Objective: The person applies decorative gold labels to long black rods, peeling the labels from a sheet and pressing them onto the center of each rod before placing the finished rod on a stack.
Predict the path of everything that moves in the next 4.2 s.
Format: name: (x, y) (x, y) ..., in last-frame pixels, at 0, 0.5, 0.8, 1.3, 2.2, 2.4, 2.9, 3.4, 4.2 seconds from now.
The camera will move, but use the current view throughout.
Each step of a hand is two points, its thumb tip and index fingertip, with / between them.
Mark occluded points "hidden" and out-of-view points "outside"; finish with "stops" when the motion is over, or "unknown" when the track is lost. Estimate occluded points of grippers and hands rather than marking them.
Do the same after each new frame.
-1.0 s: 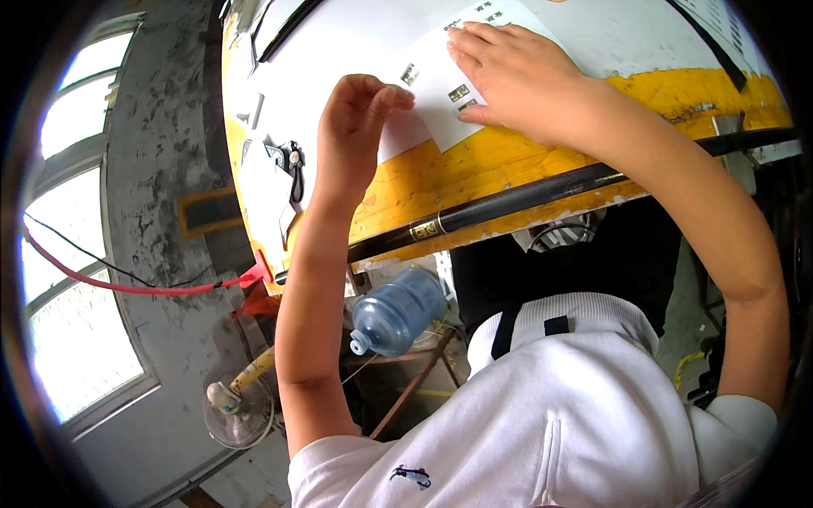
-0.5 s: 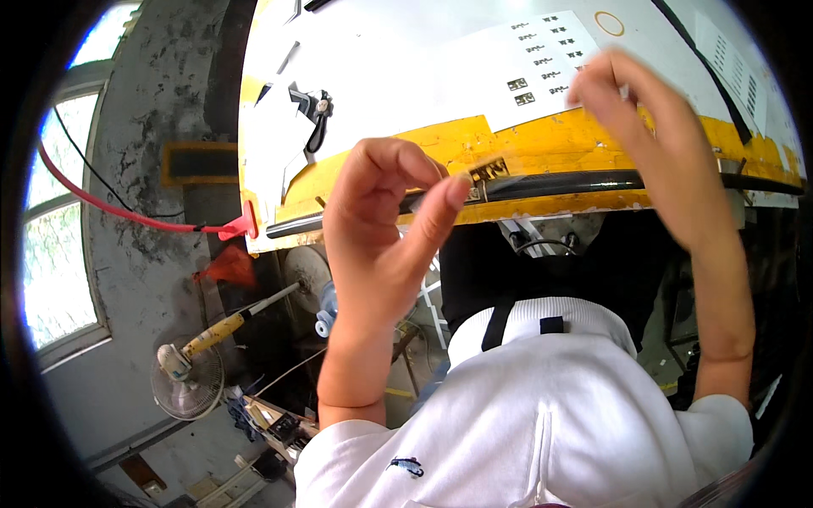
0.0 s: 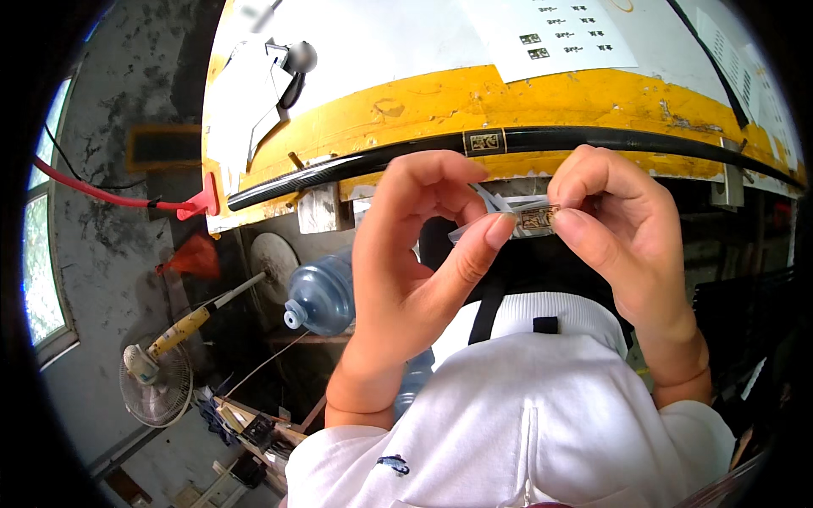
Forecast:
gold label on clear film: (535, 218) (509, 209) (496, 191) (495, 152) (495, 157) (494, 156) (495, 154) (493, 153) (478, 151)
left hand: (509, 224)/(474, 187) (467, 222)/(451, 228) (455, 196)/(438, 206) (462, 160)/(445, 172) (458, 165)/(443, 179) (459, 163)/(441, 178) (460, 164)/(442, 176) (457, 165)/(439, 176) (456, 152)/(434, 174)
right hand: (562, 227)/(568, 219) (538, 220)/(545, 212) (534, 195)/(538, 189) (534, 157)/(537, 151) (540, 166)/(539, 158) (537, 163)/(536, 155) (525, 162)/(525, 153) (521, 224)/(481, 156) (525, 214)/(496, 135)

